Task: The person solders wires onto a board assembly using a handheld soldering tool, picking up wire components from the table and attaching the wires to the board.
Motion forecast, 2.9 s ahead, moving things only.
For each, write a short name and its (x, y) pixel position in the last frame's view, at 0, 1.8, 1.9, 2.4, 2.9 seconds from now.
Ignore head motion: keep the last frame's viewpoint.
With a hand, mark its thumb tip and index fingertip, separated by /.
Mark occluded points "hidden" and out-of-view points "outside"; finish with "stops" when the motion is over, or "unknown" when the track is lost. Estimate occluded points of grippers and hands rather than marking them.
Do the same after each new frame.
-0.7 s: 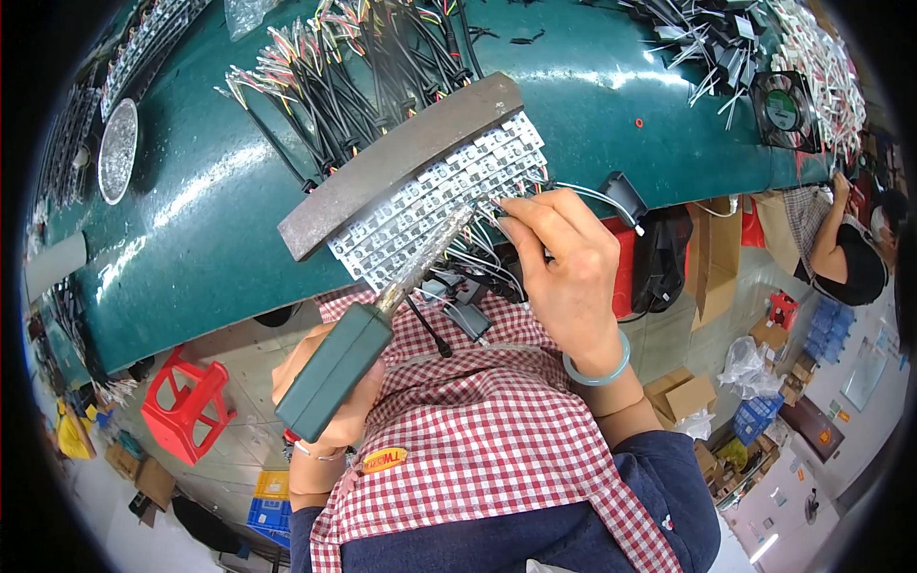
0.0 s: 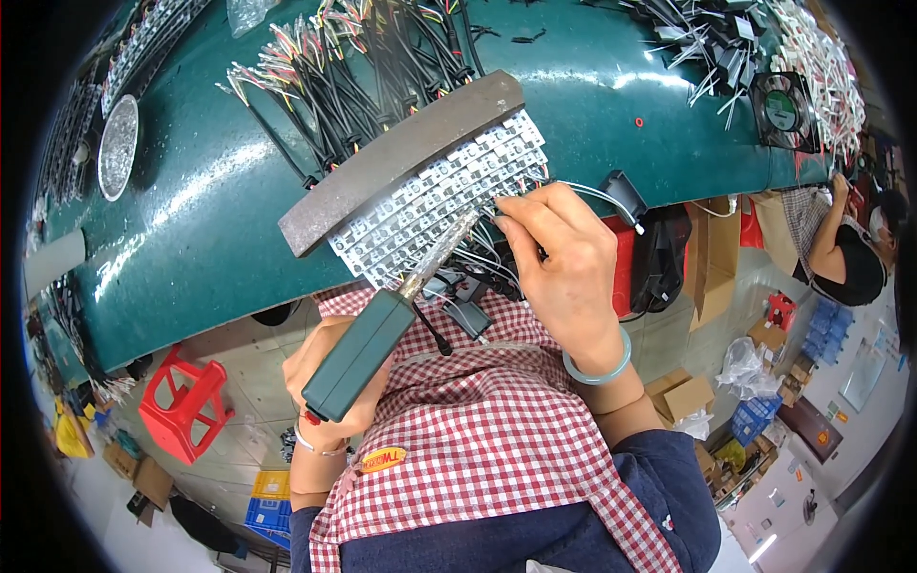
green soldering gun: (367, 344) hidden (94, 464) (351, 231) (361, 238)
short black cable with connector: hidden outside (612, 20) (469, 289) (454, 298)
left hand: (384, 358)/(376, 338) (92, 460)/(70, 451) (117, 422)/(84, 399) (426, 291)/(375, 219) (422, 290)/(405, 256)
right hand: (507, 221)/(509, 207) outside (644, 15)/outside (460, 268)/(443, 244) (445, 308)/(429, 265)

